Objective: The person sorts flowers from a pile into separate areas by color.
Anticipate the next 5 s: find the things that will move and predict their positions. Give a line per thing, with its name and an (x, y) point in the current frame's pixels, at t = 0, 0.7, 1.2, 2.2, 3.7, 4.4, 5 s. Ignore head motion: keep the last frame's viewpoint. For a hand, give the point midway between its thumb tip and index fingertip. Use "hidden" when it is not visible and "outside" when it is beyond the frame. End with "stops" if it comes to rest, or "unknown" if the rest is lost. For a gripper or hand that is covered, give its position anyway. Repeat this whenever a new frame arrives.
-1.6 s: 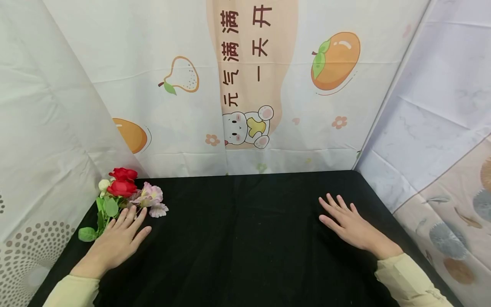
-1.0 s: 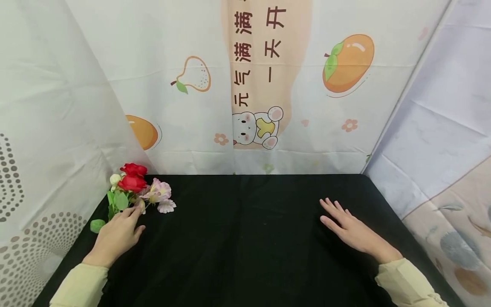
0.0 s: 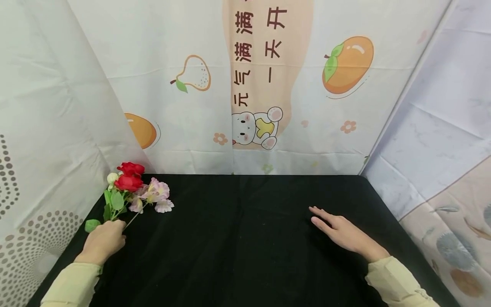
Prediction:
pink iris flower: (153, 195) (152, 194) (151, 192) (158, 181) (224, 159) (255, 155) (259, 155)
left hand: (124, 238) (118, 236) (120, 234) (136, 226) (225, 203) (260, 198) (269, 193)
right hand: (318, 215) (316, 218) (315, 219) (312, 218) (275, 224) (258, 227) (265, 224)

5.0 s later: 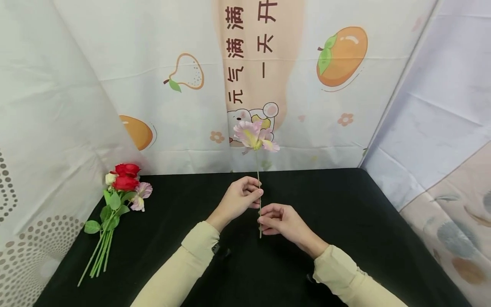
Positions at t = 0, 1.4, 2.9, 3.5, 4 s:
pink iris flower: (256, 152) (286, 148) (334, 167) (341, 176) (341, 178)
left hand: (267, 189) (236, 192) (158, 218) (122, 220) (111, 225)
right hand: (264, 220) (292, 211) (350, 218) (358, 222) (359, 223)

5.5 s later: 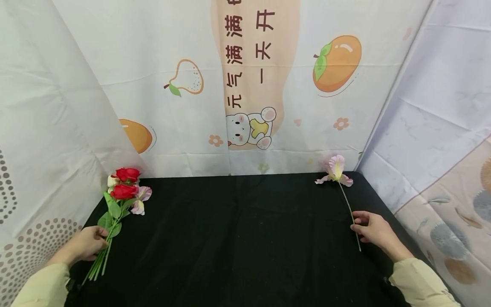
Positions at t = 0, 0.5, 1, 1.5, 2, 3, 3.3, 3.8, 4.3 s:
red rose with leafy stem: (118, 214) (119, 214) (119, 214) (118, 211) (118, 208) (138, 202) (149, 198) (169, 189) (188, 184)
left hand: (109, 244) (109, 243) (108, 243) (108, 238) (113, 234) (136, 226) (147, 220) (169, 208) (190, 204)

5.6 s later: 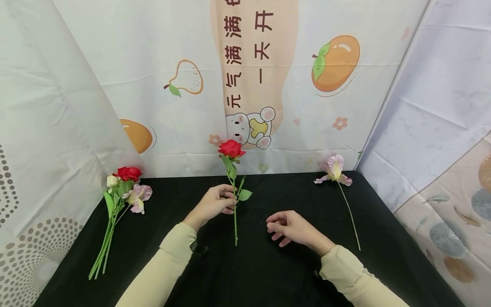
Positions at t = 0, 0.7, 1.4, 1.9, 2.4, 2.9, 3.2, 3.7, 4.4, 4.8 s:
red rose with leafy stem: (233, 181) (256, 183) (265, 184) (266, 185) (275, 186) (280, 188) (285, 189) (286, 192) (290, 193) (292, 190)
left hand: (240, 197) (263, 198) (271, 199) (271, 200) (260, 205) (244, 209) (237, 212) (225, 214) (215, 215) (198, 216)
right hand: (272, 225) (264, 230) (267, 232) (270, 233) (279, 232) (286, 233) (290, 233) (293, 233) (295, 231) (298, 227)

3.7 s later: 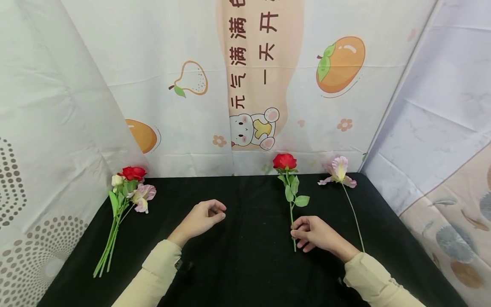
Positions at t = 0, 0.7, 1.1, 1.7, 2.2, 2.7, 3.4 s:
left hand: (229, 215) (218, 215) (201, 216) (174, 222) (168, 226) (157, 228) (129, 222)
right hand: (297, 234) (299, 233) (301, 229) stops

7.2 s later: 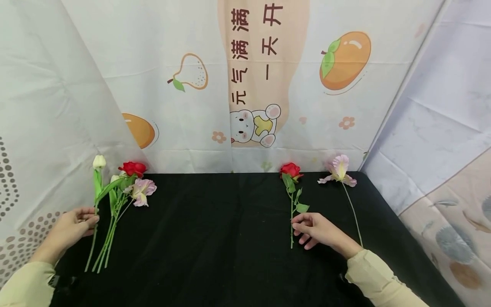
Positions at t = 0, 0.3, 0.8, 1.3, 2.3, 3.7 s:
white tulip with green leaves: (97, 198) (114, 194) (145, 189) (182, 186) (234, 186) (241, 188)
left hand: (98, 214) (113, 210) (149, 206) (185, 202) (239, 202) (244, 197)
right hand: (297, 226) (296, 226) (291, 223) (272, 223) (237, 237) (241, 230)

